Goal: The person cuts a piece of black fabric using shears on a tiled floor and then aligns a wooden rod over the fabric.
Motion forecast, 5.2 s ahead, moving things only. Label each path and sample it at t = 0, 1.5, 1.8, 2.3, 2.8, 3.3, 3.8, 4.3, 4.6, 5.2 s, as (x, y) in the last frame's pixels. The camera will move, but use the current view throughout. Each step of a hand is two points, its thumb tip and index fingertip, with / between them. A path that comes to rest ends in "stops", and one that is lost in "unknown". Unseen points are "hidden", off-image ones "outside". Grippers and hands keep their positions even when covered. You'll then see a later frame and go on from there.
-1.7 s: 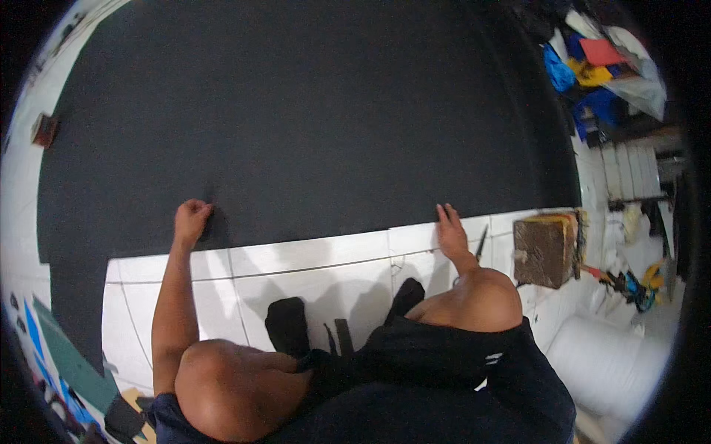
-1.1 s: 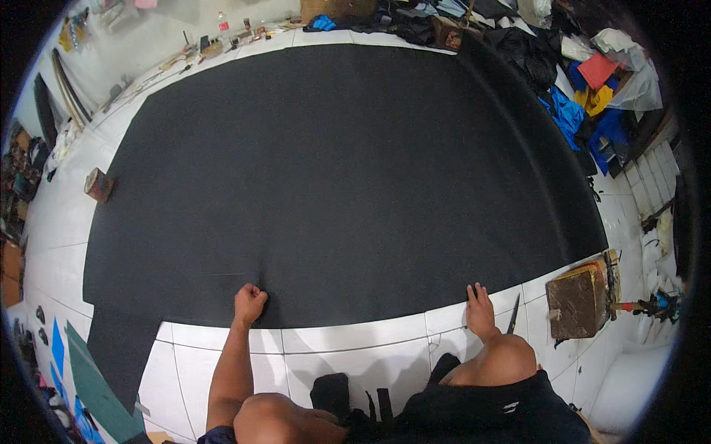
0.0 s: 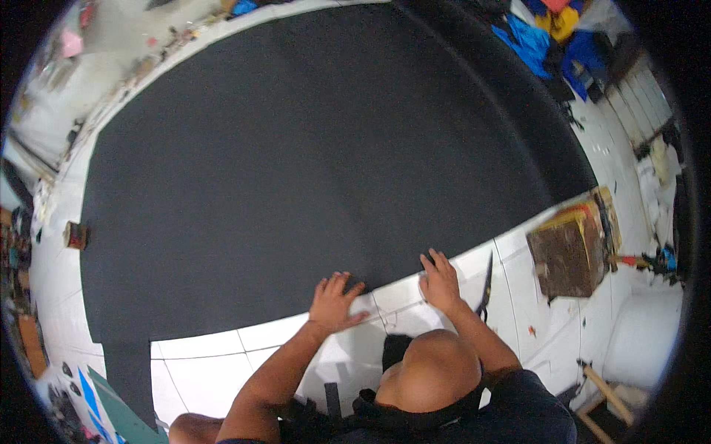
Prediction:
large metal shears: (487, 289) (397, 322) (386, 320) (382, 317) (373, 293) (362, 255) (348, 216) (335, 187) (328, 158) (315, 126)
left hand: (362, 311)/(359, 284) (364, 298)/(359, 289) (365, 297)/(363, 285) (363, 295)/(363, 291) (362, 297)/(363, 291) (359, 308)/(363, 293) (361, 316)/(364, 294) (365, 320)/(368, 299) (367, 322)/(369, 300) (372, 314)/(369, 293)
right hand: (425, 277)/(425, 256) (397, 351)/(401, 351) (384, 345)/(388, 351) (380, 343)/(387, 351) (372, 317)/(384, 324) (356, 274)/(370, 286) (341, 232)/(356, 250) (332, 202)/(342, 222) (323, 169)/(335, 188) (310, 134)/(321, 150)

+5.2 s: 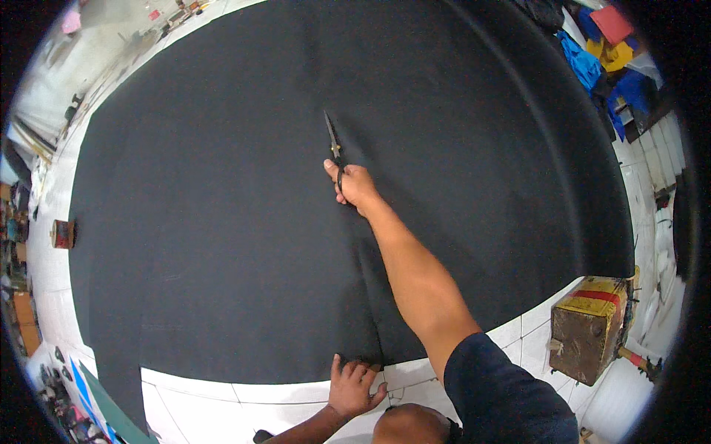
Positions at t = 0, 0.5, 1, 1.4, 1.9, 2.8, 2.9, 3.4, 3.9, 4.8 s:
large metal shears: (336, 151) (338, 153) (335, 146) (318, 83) (317, 58) (307, 28) (305, 22) (300, 3) (363, 52) (430, 145)
left hand: (378, 386)/(378, 365) (322, 199)/(294, 178) (324, 218)/(297, 193) unknown
right hand: (327, 160)/(339, 182) (330, 167)/(343, 189) (326, 164)/(337, 180) (311, 91)/(318, 113) (307, 65)/(320, 81) (300, 33)/(308, 44) (299, 25)/(308, 38) (293, 5)/(300, 14) (345, 60)/(360, 63) (419, 170)/(426, 171)

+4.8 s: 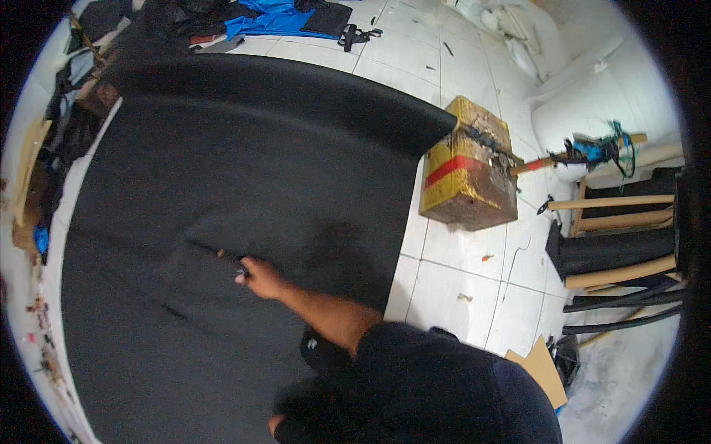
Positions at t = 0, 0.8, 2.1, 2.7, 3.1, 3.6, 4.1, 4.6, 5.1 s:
large metal shears: (222, 255) (458, 132) hidden hidden hidden hidden hidden hidden hidden
roll of black fabric: (289, 89) (289, 89) (263, 84) (292, 74) (288, 59) (300, 78) (270, 101) (266, 92) (273, 94)
left hand: outside (288, 441)/(270, 436) (358, 442)/outside (369, 429)/(351, 434) (364, 418)/(349, 421) (375, 430)/(359, 435) (374, 434)/(359, 438) (373, 433)/(356, 437) outside
right hand: (236, 280)/(241, 267) (465, 150)/(466, 144) (383, 100)/(390, 85) (402, 75)/(406, 54) (415, 54)/(417, 43) (397, 68)/(402, 44) (383, 72)/(381, 48) (382, 83)/(382, 60) (369, 107)/(374, 70)

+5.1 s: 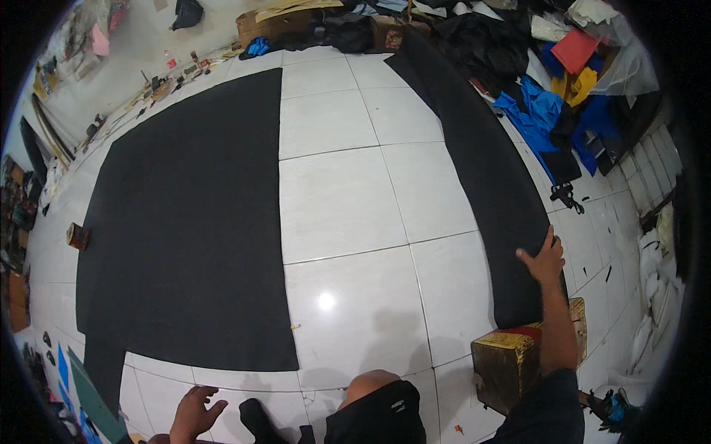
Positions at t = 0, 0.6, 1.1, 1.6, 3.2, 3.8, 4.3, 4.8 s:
roll of black fabric: (494, 166) (504, 182) (453, 163) stops
narrow black fabric panel: (233, 216) (233, 216) (233, 216) (229, 268) (356, 232) (380, 241) (375, 223) (367, 226)
small black fabric scrap: hidden hidden hidden hidden hidden hidden (152, 274) (134, 254)
left hand: (225, 405)/(213, 395) (168, 327)/(163, 318) (248, 370)/(251, 352) (246, 361)/(247, 356) (241, 372)/(233, 352) (176, 300)/(171, 288) (158, 271)/(155, 260) (109, 275)/(110, 280)
right hand: (529, 247)/(556, 228) (537, 220)/(550, 205) (370, 318)/(373, 302) (326, 333)/(325, 323) (445, 271)/(440, 269) (489, 372)/(502, 369) (454, 371)/(474, 357) (432, 375)/(443, 365)

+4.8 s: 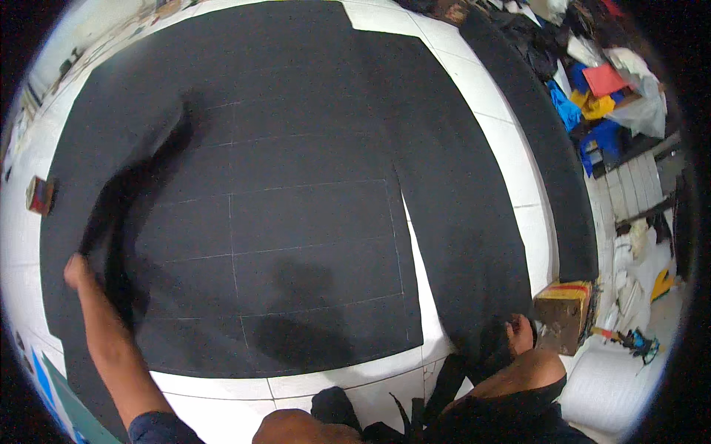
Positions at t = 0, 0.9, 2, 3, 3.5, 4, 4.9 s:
narrow black fabric panel: (455, 189) (477, 212) (467, 167) (362, 221) (358, 227) (350, 216) (306, 188)
chalk-marked black fabric sheet with glossy underside: (278, 200) (278, 200) (229, 185) (154, 203) stops
small black fabric scrap: (120, 216) (91, 330) stops
left hand: (85, 254)/(85, 260) (365, 358)/(367, 332) (160, 311)/(157, 310) (266, 348)/(268, 349) (284, 322)/(272, 321) (266, 329)/(255, 326) (268, 350)/(242, 338)
right hand: (509, 328)/(516, 319) (437, 336)/(447, 307) (497, 266)/(489, 263) (297, 352)/(292, 342) (437, 256)/(456, 256) (417, 217)/(427, 214) (305, 180)/(317, 146)

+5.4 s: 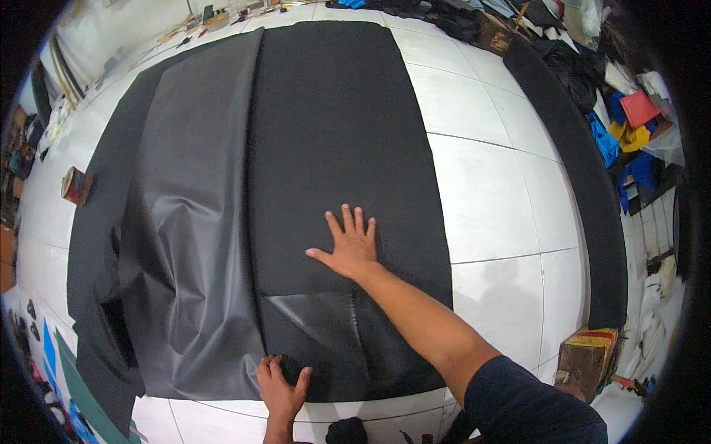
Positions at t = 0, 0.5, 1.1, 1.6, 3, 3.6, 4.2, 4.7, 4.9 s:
narrow black fabric panel: (344, 216) (348, 258) (355, 255) (347, 278) (369, 234) (350, 217) (352, 219) (345, 211) (345, 211)
chalk-marked black fabric sheet with glossy underside: (191, 216) (191, 216) (191, 216) (183, 259) (189, 211) stops
left hand: (308, 373)/(280, 359) (302, 364)/(272, 347) (307, 370)/(278, 356) (237, 383)/(225, 376) (297, 394)/(295, 380) (293, 393)/(288, 378) (297, 393)/(291, 378) stops
right hand: (314, 252)/(333, 213) (383, 343)/(389, 306) (385, 345)/(389, 317) (389, 350)/(394, 318) (420, 335)/(426, 305) (409, 328)/(419, 298) (401, 299)/(413, 269) (372, 279)/(384, 244) (373, 282)/(386, 248)

